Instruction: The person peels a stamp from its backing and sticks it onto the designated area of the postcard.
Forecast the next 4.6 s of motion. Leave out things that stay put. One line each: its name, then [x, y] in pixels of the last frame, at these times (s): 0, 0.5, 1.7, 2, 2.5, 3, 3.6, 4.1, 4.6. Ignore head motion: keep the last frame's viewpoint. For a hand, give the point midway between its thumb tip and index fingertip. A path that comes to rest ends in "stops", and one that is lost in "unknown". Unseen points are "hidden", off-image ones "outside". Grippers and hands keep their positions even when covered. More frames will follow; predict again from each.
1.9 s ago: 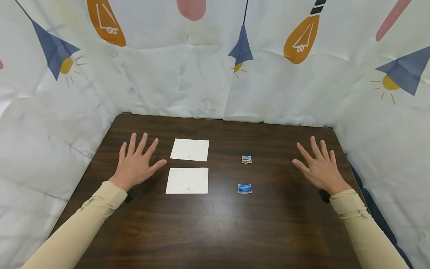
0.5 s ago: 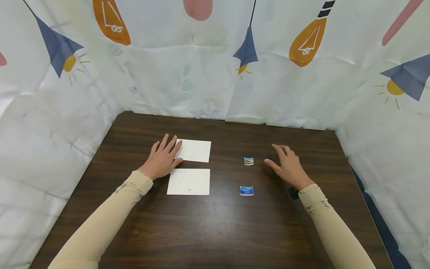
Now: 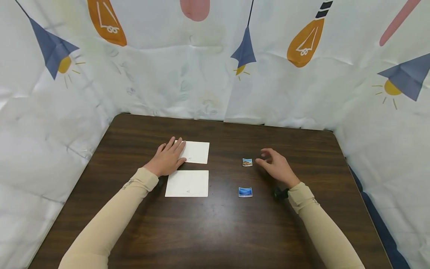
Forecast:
yellow and blue landscape stamp: [247, 162] [247, 162] [247, 162] [247, 164] [249, 163] [249, 163] [249, 164] [246, 167] [245, 171]
left hand: [177, 151] [178, 152] [178, 153] [178, 153] [178, 153] [179, 153] [197, 157] [219, 169] [232, 175]
right hand: [254, 156] [248, 159] [246, 162] [246, 163] [247, 161] [247, 162] [247, 162] [243, 166] [241, 170]

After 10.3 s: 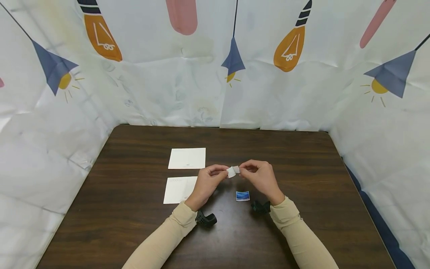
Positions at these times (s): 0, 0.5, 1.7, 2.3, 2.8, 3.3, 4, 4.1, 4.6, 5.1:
small white stamp backing paper: [236, 170] [239, 170] [241, 165] stops
right hand: [234, 171] [237, 169] [239, 165] [240, 166] [240, 165] [243, 163] [245, 163] [244, 164] [239, 166] [233, 171]

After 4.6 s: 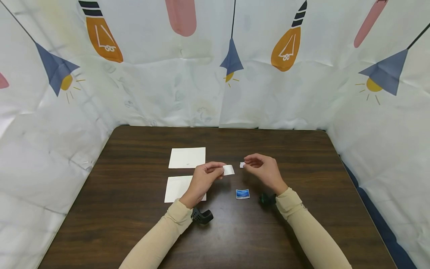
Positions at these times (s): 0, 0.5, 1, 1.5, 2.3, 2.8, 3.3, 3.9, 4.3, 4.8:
yellow and blue landscape stamp: [228, 170] [229, 170] [230, 171] [230, 173] [229, 176] [228, 172] [224, 167] [222, 160] [218, 159] [211, 155]
left hand: [218, 169] [219, 169] [220, 170] [220, 172] [220, 173] [218, 172] [212, 173] [192, 167] [181, 163] [173, 159]
right hand: [238, 164] [233, 169] [231, 172] [231, 176] [229, 180] [225, 174] [222, 167] [218, 160] [214, 158] [207, 154]

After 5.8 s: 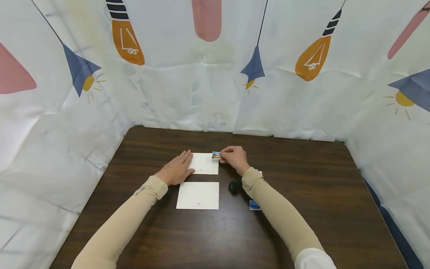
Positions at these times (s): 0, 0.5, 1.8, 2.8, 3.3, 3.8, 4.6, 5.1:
right hand: [213, 155] [209, 155] [210, 155] [209, 156] [211, 157] [211, 154] [203, 162] [201, 165]

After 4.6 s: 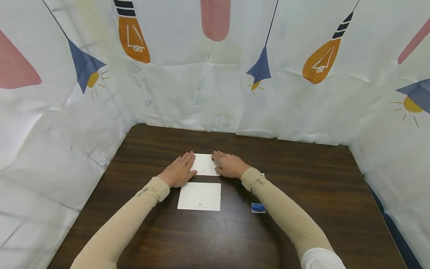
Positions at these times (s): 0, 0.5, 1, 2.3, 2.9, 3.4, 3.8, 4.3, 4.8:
right hand: [206, 163] [204, 165] [202, 167] [208, 170] [215, 163] [236, 157] [248, 166] [256, 182] [262, 200]

